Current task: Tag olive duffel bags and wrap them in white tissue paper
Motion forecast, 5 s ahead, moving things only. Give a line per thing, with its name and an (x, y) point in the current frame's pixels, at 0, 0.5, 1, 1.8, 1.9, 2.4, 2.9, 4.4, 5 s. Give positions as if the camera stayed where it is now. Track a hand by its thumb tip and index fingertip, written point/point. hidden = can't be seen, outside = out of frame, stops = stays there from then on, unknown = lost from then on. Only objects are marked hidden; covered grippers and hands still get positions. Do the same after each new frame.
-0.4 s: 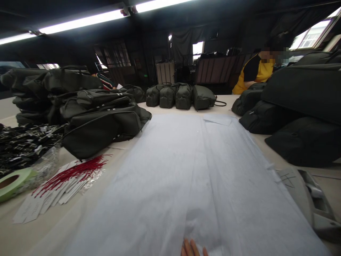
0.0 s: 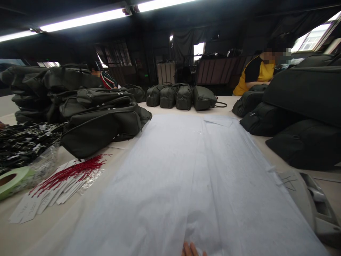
white tissue paper sheet: (178, 185) (178, 185) (178, 185) (178, 185) (178, 185) (178, 185) (178, 185) (178, 185) (195, 202)
piece of clear tape: hidden hidden hidden outside (337, 238) (218, 176) (192, 164) hidden hidden

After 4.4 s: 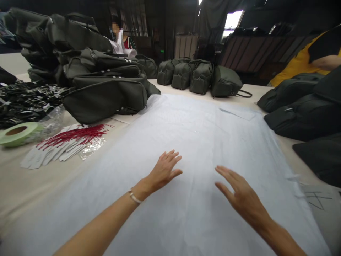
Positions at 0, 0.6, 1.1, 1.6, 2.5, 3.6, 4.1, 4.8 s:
white tissue paper sheet: (189, 164) (191, 191) (183, 223) (177, 212) (177, 207) (188, 178) stops
piece of clear tape: hidden hidden hidden hidden hidden hidden outside (198, 183)
left hand: (180, 174)/(181, 160) (185, 245)/(193, 220) outside/(168, 239) outside outside unknown
right hand: (219, 186)/(217, 172) outside outside outside outside outside outside (196, 181)/(198, 175)

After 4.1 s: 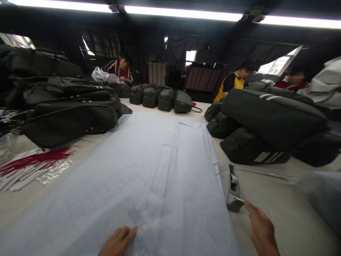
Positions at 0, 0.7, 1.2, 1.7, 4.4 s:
white tissue paper sheet: (152, 178) (152, 178) (152, 178) (152, 178) (156, 204)
piece of clear tape: (240, 201) (153, 178) (151, 181) hidden hidden
right hand: (241, 199)/(243, 201) (152, 177)/(154, 173) (153, 179)/(159, 177) (144, 202)/(148, 185) outside/(191, 255)

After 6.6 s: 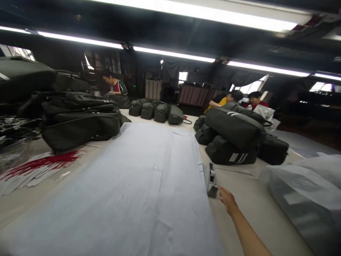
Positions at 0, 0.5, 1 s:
piece of clear tape: (217, 187) (205, 192) (192, 197)

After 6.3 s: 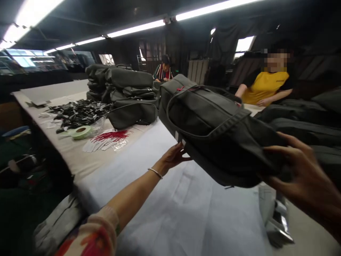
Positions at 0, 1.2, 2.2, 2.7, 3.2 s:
olive duffel bag with white stripes: (218, 134) (169, 143) (173, 154) (173, 152) (166, 159)
left hand: (183, 142)/(185, 142) (161, 160)/(159, 161) (136, 139)/(138, 136) (141, 138)/(145, 136) (134, 146)/(138, 142)
right hand: (263, 171)/(266, 152) (194, 155)/(193, 148) (210, 168)/(212, 164) unknown

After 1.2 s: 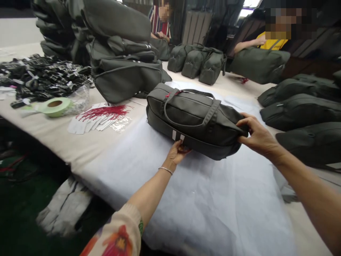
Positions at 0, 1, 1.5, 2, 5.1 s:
olive duffel bag with white stripes: (194, 121) (196, 133) (194, 132) (188, 140) (183, 142)
left hand: (184, 140)/(180, 141) (148, 116)/(147, 112) (152, 115)/(153, 111) (144, 125)/(146, 120) (125, 143)/(124, 134)
right hand: (237, 136)/(236, 127) (239, 146)/(234, 141) unknown

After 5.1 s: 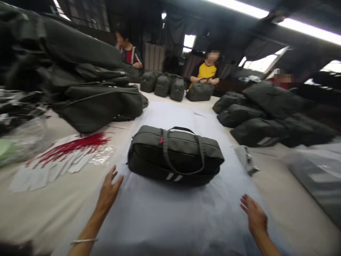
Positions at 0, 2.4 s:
left hand: (126, 175)/(119, 166) (106, 193)/(108, 177)
right hand: (243, 192)/(239, 192) (234, 170)/(233, 154)

